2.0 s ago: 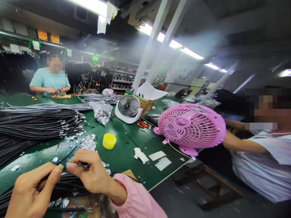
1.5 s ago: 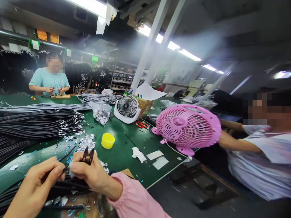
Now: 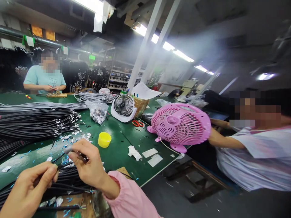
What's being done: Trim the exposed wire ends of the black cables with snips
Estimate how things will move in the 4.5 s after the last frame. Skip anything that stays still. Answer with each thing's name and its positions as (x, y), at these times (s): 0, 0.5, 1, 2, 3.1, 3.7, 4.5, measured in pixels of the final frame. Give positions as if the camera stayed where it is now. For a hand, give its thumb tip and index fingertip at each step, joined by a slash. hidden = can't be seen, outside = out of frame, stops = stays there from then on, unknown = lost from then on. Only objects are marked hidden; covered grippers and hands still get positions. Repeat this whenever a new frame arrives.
black thread snips: (83, 157) (78, 168) (78, 173) (85, 162) (78, 166) (66, 181) (81, 171)
left hand: (60, 166)/(54, 185) (61, 163)/(54, 181) (60, 167)/(56, 180) (63, 165)/(59, 177) (60, 166)/(60, 172) unknown
right hand: (66, 152)/(64, 156) (64, 160)/(65, 163) (64, 158)/(63, 159) (68, 160)/(61, 156) (64, 167)/(63, 168) (56, 181)/(61, 181) (65, 160)/(62, 151)

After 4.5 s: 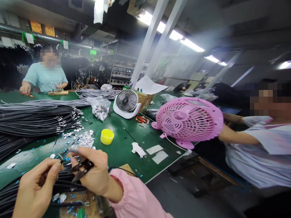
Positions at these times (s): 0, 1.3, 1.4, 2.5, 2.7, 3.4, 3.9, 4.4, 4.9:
black thread snips: (83, 169) (87, 152) (86, 154) (88, 150) (85, 152) (84, 168) (81, 172) (85, 153) (72, 186)
left hand: (68, 165)/(64, 170) (62, 165)/(59, 176) (63, 164)/(59, 176) (63, 164)/(64, 167) (62, 165)/(64, 170) (67, 166)/(64, 172) (62, 161)/(61, 174) (64, 164)/(62, 172) (74, 166)/(67, 173)
right hand: (67, 158)/(64, 149) (67, 157)/(65, 148) (66, 158)/(64, 148) (66, 156)/(63, 151) (58, 168)/(64, 155) (65, 162)/(63, 148) (64, 161)/(59, 152) (68, 159)/(65, 146) (70, 175)/(65, 170)

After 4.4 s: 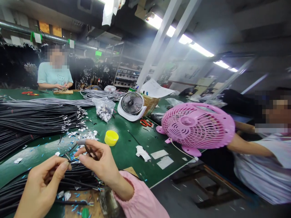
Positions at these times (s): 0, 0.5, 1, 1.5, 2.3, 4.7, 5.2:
black thread snips: (91, 153) (77, 185) (89, 160) (91, 161) (90, 166) (89, 133) (93, 130)
left hand: (71, 162)/(68, 170) (82, 165)/(73, 171) (72, 163)/(68, 166) stops
right hand: (74, 157)/(71, 144) (75, 173)/(70, 168) (71, 159)/(70, 147) (71, 163)/(69, 147) (73, 161)/(66, 153) (86, 136)/(80, 134) (92, 132)/(88, 127)

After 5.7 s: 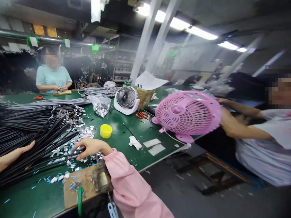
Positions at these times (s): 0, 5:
black thread snips: (81, 150) (69, 135)
left hand: (38, 134)/(35, 156) (44, 158)/(47, 155)
right hand: (78, 161)/(71, 155) (63, 135)/(67, 141)

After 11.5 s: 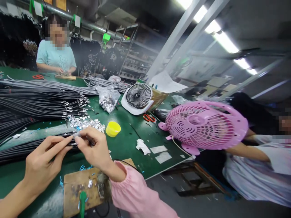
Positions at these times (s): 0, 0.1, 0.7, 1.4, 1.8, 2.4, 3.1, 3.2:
black thread snips: (91, 141) (91, 142) (92, 150) (84, 142) (86, 150) (84, 150) (88, 153) (82, 173)
black cable: hidden hidden (67, 147) (60, 143) (61, 145) (59, 152) (68, 151) (63, 145)
left hand: (66, 142)/(72, 138) (65, 142)/(70, 139) (65, 146)/(68, 146) (58, 143)/(60, 145) (60, 146)/(61, 147) (64, 144)/(49, 170) (70, 149)/(68, 161) (69, 146)/(65, 156)
right hand: (74, 137)/(74, 141) (74, 139)/(73, 142) (76, 141)/(71, 147) (74, 139)/(71, 132) (70, 142)/(65, 149) (67, 150)/(64, 142) (74, 151)/(71, 154) (74, 154)/(69, 158)

